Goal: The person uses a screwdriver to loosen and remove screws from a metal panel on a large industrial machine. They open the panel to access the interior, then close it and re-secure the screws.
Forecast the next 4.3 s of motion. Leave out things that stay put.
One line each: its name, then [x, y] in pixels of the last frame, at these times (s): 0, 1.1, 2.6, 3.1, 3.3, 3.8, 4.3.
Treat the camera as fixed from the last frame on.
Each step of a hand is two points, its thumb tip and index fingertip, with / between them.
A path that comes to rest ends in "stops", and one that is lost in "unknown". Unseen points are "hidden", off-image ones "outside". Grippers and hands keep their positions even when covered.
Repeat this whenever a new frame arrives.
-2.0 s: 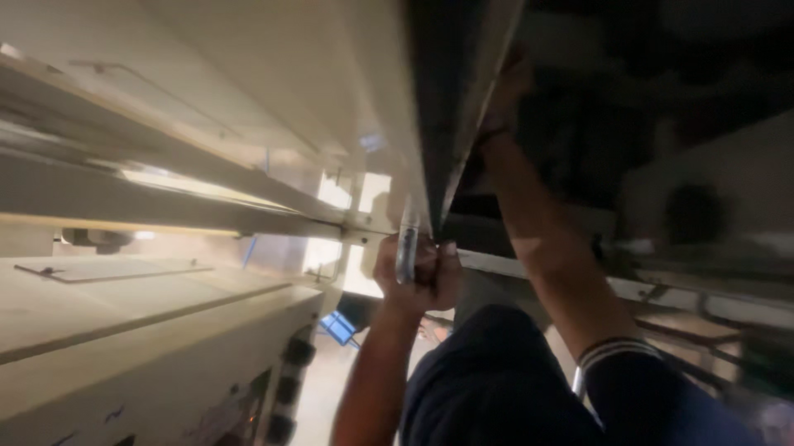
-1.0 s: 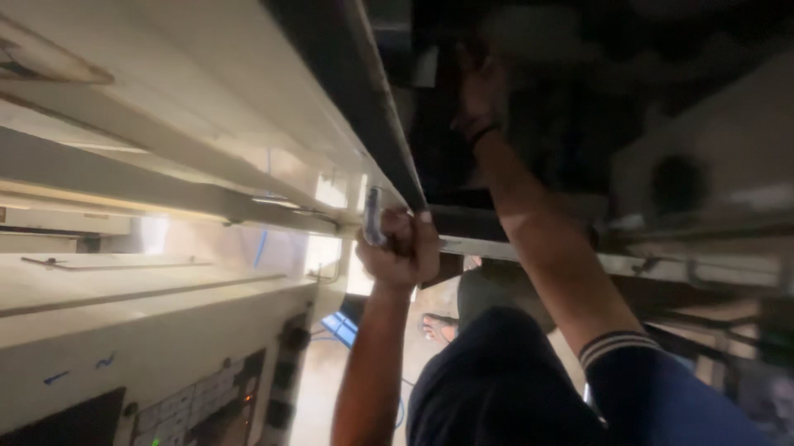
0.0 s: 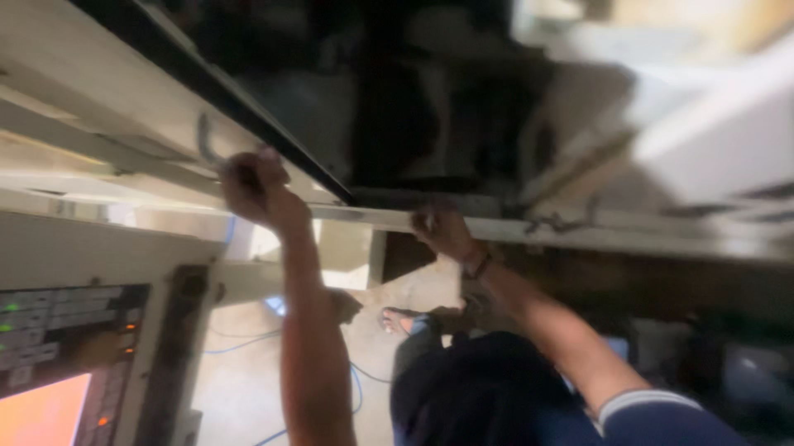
cream sliding machine door with windows and handle: [112, 105] [546, 311] [651, 325] stops
cream sliding machine door with windows and handle: [726, 155] [726, 155] outside outside stops
short steel rod: hidden outside outside [785, 372] [784, 350] outside [667, 145]
short steel rod: hidden hidden hidden hidden [635, 63] [756, 282] outside
left hand: [265, 158]/[259, 163] [622, 296]/[566, 274] outside [708, 23]/[700, 18] [632, 67]/[631, 55] [788, 294]/[781, 280] [705, 138]/[702, 138]
right hand: [410, 222]/[412, 218] outside outside [776, 381]/[766, 375] [773, 352]/[767, 346] outside outside

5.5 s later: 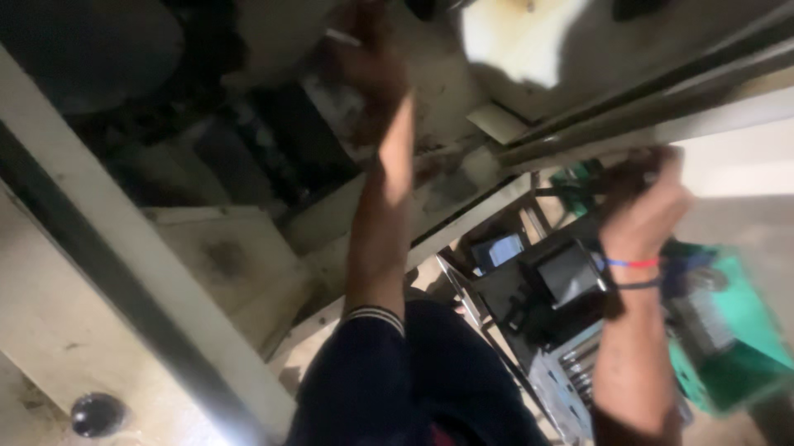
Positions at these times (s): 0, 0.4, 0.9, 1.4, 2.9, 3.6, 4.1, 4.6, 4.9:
cream sliding machine door with windows and handle: [738, 149] [738, 149] [738, 149] [738, 149] [576, 43] [465, 127] [369, 199] [344, 192] [363, 217]
short steel rod: [649, 176] [652, 169] [643, 136] [635, 106] hidden hidden hidden [365, 233] [337, 248]
short steel rod: hidden hidden hidden hidden [365, 185] outside outside [135, 388] [183, 350]
left hand: [368, 14]/[356, 9] [370, 3]/[349, 2] outside outside [369, 189]/[372, 184] outside outside outside [186, 320]/[183, 313]
right hand: [646, 163]/[637, 154] [652, 149]/[638, 146] [636, 148]/[653, 128] [623, 110]/[640, 86] [555, 47]/[581, 28] unknown

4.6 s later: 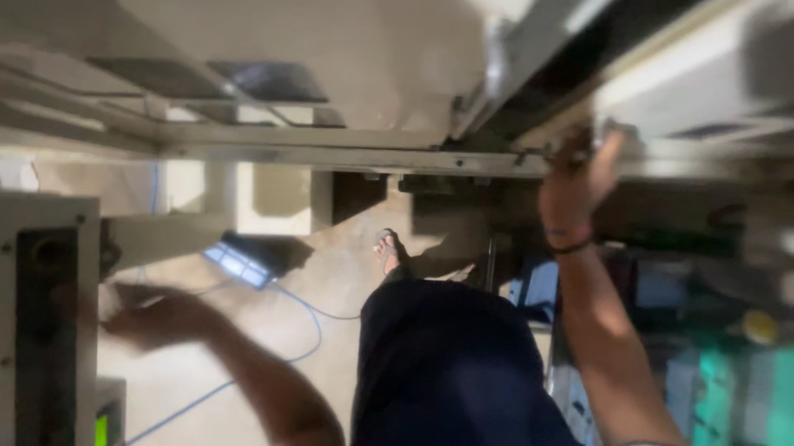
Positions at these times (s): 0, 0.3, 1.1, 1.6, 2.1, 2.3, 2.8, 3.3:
cream sliding machine door with windows and handle: [310, 62] [310, 62] [317, 28] [318, 59] stops
cream sliding machine door with windows and handle: [695, 81] [723, 99] [762, 85] [792, 155] stops
short steel rod: [579, 156] [539, 163] [538, 181] [537, 192] [542, 316] [555, 327] [585, 358] [536, 431]
short steel rod: [348, 214] [402, 196] [513, 156] [524, 250] [530, 304] [532, 320] [571, 350] [685, 323]
left hand: [127, 284]/[109, 292] [413, 171]/[417, 163] [510, 158]/[537, 82] [468, 190]/[473, 145] [423, 269]/[435, 256] [526, 327]/[539, 314] [574, 357]/[582, 348] [674, 321]/[684, 319]
right hand: [592, 136]/[585, 134] [533, 144]/[540, 137] [506, 133]/[522, 122] [527, 182]/[543, 161] [531, 311]/[534, 305] [546, 323]/[548, 313] [576, 365]/[585, 357] [542, 421]/[545, 420]

